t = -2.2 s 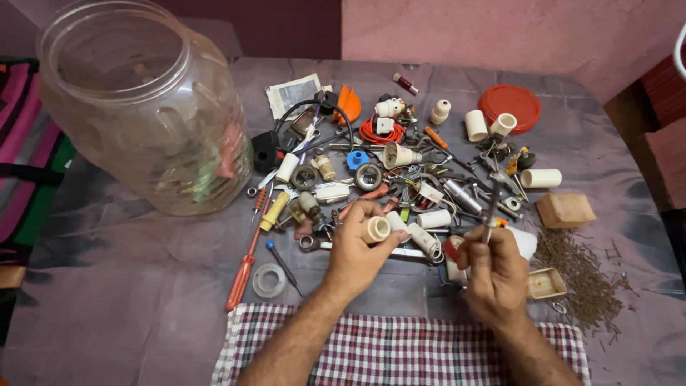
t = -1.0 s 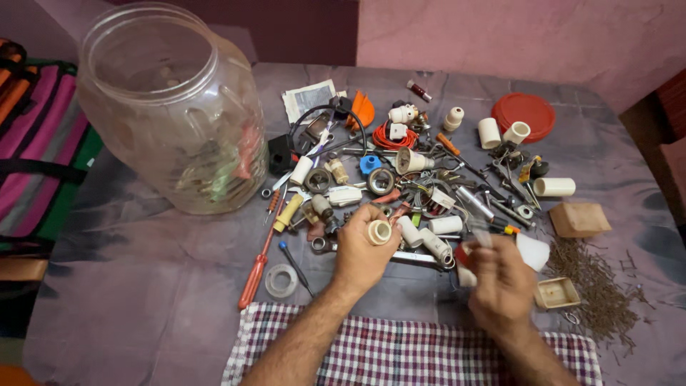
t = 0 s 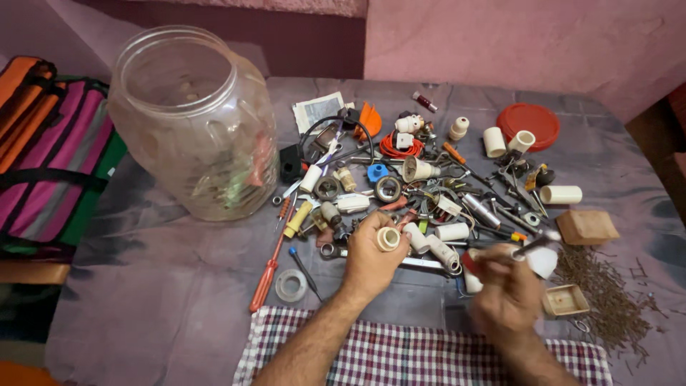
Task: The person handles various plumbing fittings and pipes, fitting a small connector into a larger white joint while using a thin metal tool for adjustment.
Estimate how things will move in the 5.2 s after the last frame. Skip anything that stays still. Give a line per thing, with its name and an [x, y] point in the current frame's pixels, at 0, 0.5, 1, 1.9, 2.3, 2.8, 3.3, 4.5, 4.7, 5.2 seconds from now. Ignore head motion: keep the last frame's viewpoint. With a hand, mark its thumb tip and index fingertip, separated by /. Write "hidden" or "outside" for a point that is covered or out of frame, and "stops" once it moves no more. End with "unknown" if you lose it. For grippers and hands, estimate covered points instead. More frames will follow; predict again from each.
cream plastic pipe connector: [388, 238] [388, 241] [381, 244] [401, 254] [411, 247] [379, 224] [172, 75] hidden hidden hidden
thin metal rod tool: [530, 248] [437, 243] [447, 242] [437, 261] [446, 253] [460, 233] [441, 237] [431, 234] [420, 245] [411, 239]
left hand: [409, 237]/[395, 236] [408, 239]/[394, 238] [409, 240]/[391, 239] [408, 254]/[409, 236] [426, 261]/[416, 231] [396, 231]/[386, 207] [193, 74]/[139, 39] [412, 240]/[397, 203] [428, 257]/[438, 243] [415, 246]/[420, 238]
right hand: [476, 264]/[469, 249] [462, 259]/[456, 245] [490, 251]/[486, 241] [448, 265]/[452, 257] [461, 261]/[464, 251] [478, 248]/[481, 239] [465, 253]/[470, 244] [462, 251]/[463, 236] [451, 259]/[453, 237] [444, 258]/[441, 259]

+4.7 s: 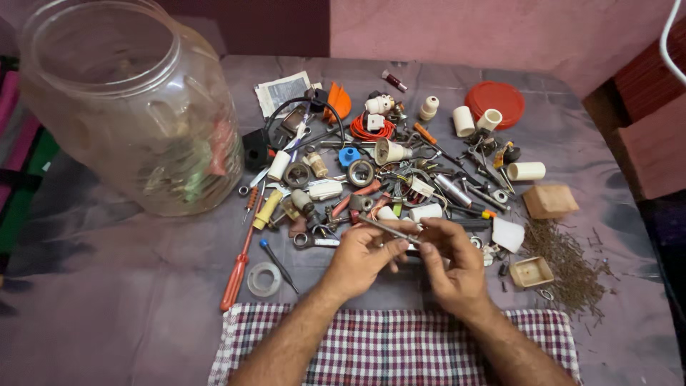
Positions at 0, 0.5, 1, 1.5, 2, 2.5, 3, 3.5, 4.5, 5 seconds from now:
thin metal rod tool: [394, 232] [385, 226] [388, 227] [380, 227] [395, 237] [394, 238] [395, 238] [400, 243] [395, 238] [410, 233]
left hand: [403, 243]/[412, 228] [389, 233]/[394, 224] [387, 231]/[390, 224] [384, 231]/[385, 226] [388, 235]/[392, 228] [387, 237]/[391, 229] [385, 235]/[389, 227] [386, 235]/[389, 228] [384, 231]/[386, 228] [393, 235]/[397, 219]
right hand: [426, 244]/[427, 222] [419, 243]/[416, 244] [413, 248]/[421, 244] [413, 246]/[414, 248] [405, 259]/[423, 241] [415, 251]/[406, 258] [417, 255]/[421, 247] [412, 257]/[422, 244] [412, 254]/[413, 249] [418, 244]/[421, 236]

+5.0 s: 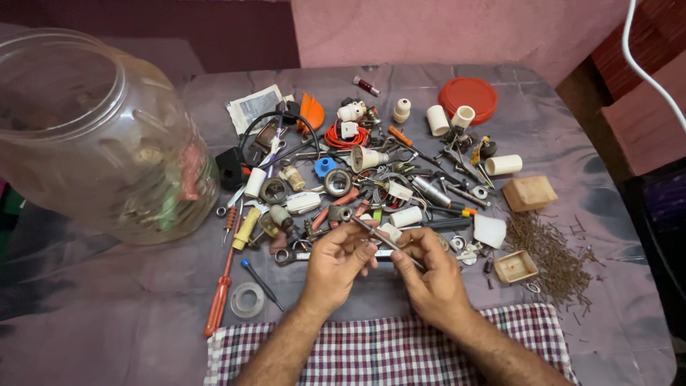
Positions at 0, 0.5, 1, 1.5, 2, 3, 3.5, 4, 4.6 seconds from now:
thin metal rod tool: [388, 242] [385, 240] [376, 250] [384, 240] [423, 217] [464, 229] [411, 246] [402, 229] [414, 243]
left hand: [371, 246]/[375, 230] [352, 227]/[345, 211] [364, 241]/[349, 208] [367, 245]/[353, 211] [370, 238]/[364, 225] [376, 242]/[375, 232] [394, 261]/[387, 243] [377, 245]/[380, 232] [367, 245]/[368, 232]
right hand: [397, 253]/[401, 244] [399, 257]/[394, 252] [397, 261]/[390, 255] [398, 256]/[390, 250] [422, 231]/[418, 223] [457, 247]/[469, 231] [407, 251]/[406, 240] [412, 242]/[402, 233] [419, 241]/[423, 212]

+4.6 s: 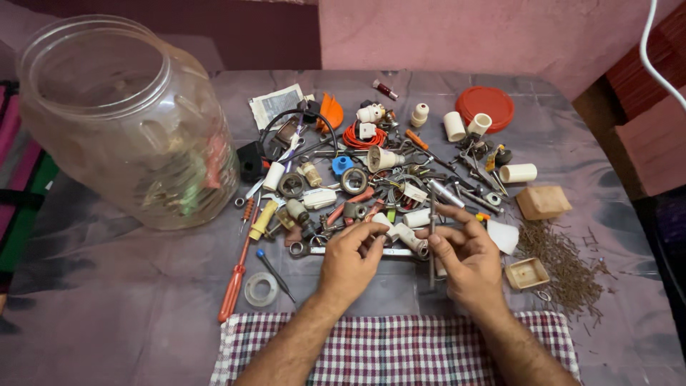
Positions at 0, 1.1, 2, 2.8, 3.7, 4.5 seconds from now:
thin metal rod tool: [432, 238] [388, 266] [402, 282] stops
white electrical socket piece: [415, 193] [415, 193] [426, 184] [391, 233] hidden hidden
left hand: [383, 239]/[385, 227] [358, 222]/[358, 208] [364, 226]/[361, 216] [394, 248]/[383, 213] [166, 140]/[125, 108] [286, 178]/[275, 149]
right hand: [435, 238]/[440, 210] [400, 278]/[401, 266] [434, 183]/[434, 170] [414, 248]/[419, 213] [405, 251]/[415, 217] [439, 240]/[437, 231]

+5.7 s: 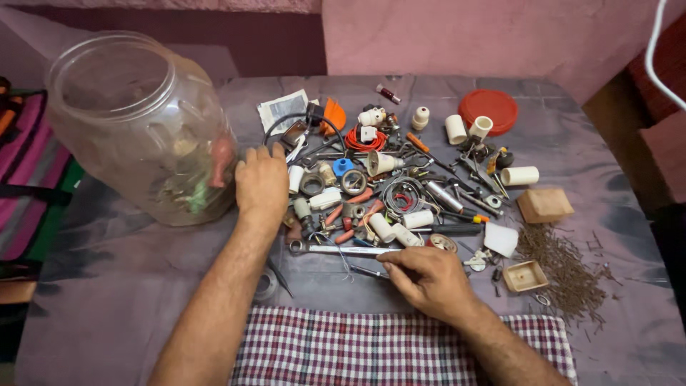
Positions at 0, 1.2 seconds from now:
black box with cable: [253, 157] [393, 299]
left hand: [275, 165]/[274, 152] [388, 303]/[375, 259]
right hand: [389, 267]/[385, 258] [465, 207]/[467, 188]

